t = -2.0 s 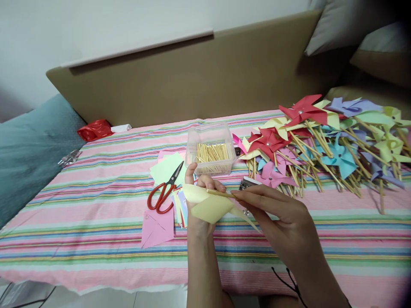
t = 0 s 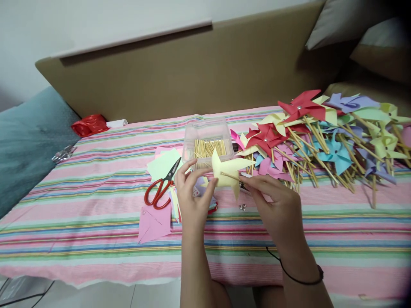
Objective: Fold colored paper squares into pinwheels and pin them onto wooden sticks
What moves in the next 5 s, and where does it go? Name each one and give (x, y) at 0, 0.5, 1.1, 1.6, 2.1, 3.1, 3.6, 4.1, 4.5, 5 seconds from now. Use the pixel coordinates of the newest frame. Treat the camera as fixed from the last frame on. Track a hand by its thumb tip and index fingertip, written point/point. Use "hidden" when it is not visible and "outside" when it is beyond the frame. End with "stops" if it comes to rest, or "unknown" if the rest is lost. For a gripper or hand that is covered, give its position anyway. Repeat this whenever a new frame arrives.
left hand: (215, 179)/(211, 171) (216, 180)/(221, 181) (216, 179)/(222, 180) (214, 178)/(221, 179) (213, 178)/(220, 179) (212, 178)/(217, 179) (210, 178)/(215, 178) (211, 180)/(215, 178) (210, 179)/(214, 179) (211, 178)/(212, 176)

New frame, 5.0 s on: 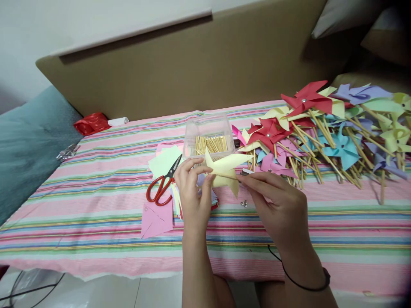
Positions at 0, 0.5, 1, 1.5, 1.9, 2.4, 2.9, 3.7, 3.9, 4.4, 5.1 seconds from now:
right hand: (251, 183)/(237, 178) (251, 182)/(237, 176) (250, 183)/(237, 178) (249, 183)/(237, 176) (248, 183)/(238, 175) (244, 182)/(235, 176) (246, 182)/(235, 177) (247, 181)/(235, 174) (247, 181)/(237, 174) (242, 182)/(232, 176) (240, 182)/(232, 175)

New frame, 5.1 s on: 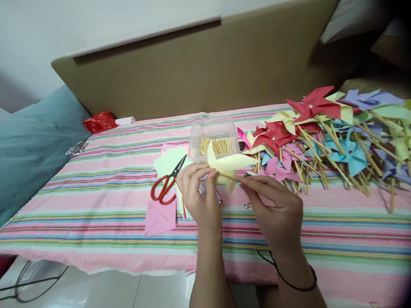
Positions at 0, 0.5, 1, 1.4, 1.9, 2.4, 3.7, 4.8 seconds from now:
yellow paper pinwheel on wooden stick: (223, 168) (224, 173) (222, 176) (207, 176) (214, 169) (349, 88) (343, 99) (343, 99)
purple paper square: (202, 188) (202, 188) (202, 188) (202, 188) (202, 188) (202, 188) (204, 196) (196, 197)
small white paper label: hidden hidden hidden hidden hidden hidden (194, 192) (173, 190)
left hand: (212, 171)/(214, 171) (222, 172)/(202, 164) (222, 175)/(203, 167) (206, 173)/(187, 171) (172, 168)/(184, 171) (221, 168)/(215, 173) (200, 200)/(194, 191) (184, 188)/(183, 189)
right hand: (245, 184)/(238, 176) (248, 185)/(241, 178) (245, 186)/(238, 182) (251, 187)/(247, 182) (269, 182)/(265, 177) (386, 148)/(370, 151) (213, 190)/(210, 187) (215, 191)/(218, 192)

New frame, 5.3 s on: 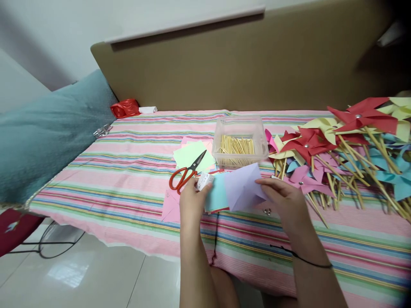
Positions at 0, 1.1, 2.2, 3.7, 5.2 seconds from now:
purple paper square: (244, 187) (285, 167) (267, 189) hidden hidden
small white paper label: (204, 181) hidden (219, 188) stops
left hand: (211, 184)/(207, 182) (232, 210)/(224, 174) (268, 182)/(260, 175) unknown
right hand: (261, 186)/(256, 182) (292, 180)/(303, 170) (292, 188)/(284, 177) unknown

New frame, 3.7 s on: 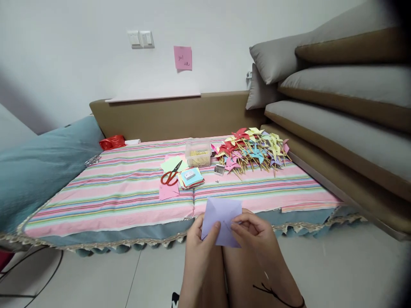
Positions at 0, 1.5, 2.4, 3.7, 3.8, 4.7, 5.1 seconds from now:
purple paper square: (222, 222) (218, 225) (224, 230) (227, 255) (227, 256) (227, 238) (229, 225)
left hand: (219, 222)/(219, 217) (220, 219)/(211, 214) (221, 222)/(209, 216) (225, 245)/(218, 230) (224, 244)/(218, 229) (211, 225)/(203, 216) (217, 221)/(212, 216)
right hand: (232, 224)/(233, 223) (224, 219)/(231, 204) (229, 223)/(237, 205) (226, 242)/(227, 219) (225, 243)/(227, 219) (230, 230)/(236, 213) (234, 218)/(243, 207)

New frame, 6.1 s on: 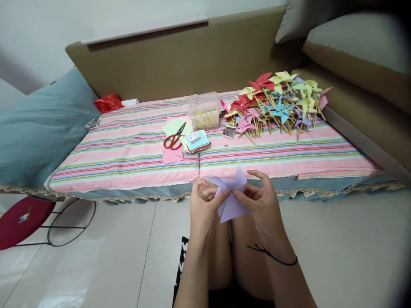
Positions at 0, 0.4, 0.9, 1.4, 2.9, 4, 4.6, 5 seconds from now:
purple paper square: (230, 193) (230, 193) (228, 193) (228, 194) (229, 197) (226, 200) (215, 186) (218, 181)
left hand: (229, 190)/(207, 187) (230, 190)/(209, 186) (228, 189)/(207, 185) (228, 189)/(206, 185) (228, 193)/(207, 183) (227, 197)/(206, 183) (210, 182)/(191, 186) (214, 182)/(193, 187)
right hand: (234, 190)/(248, 174) (233, 188)/(248, 173) (231, 190)/(246, 175) (232, 192)/(243, 174) (231, 190)/(245, 172) (227, 195)/(239, 174) (232, 201)/(225, 195) (223, 192)/(222, 192)

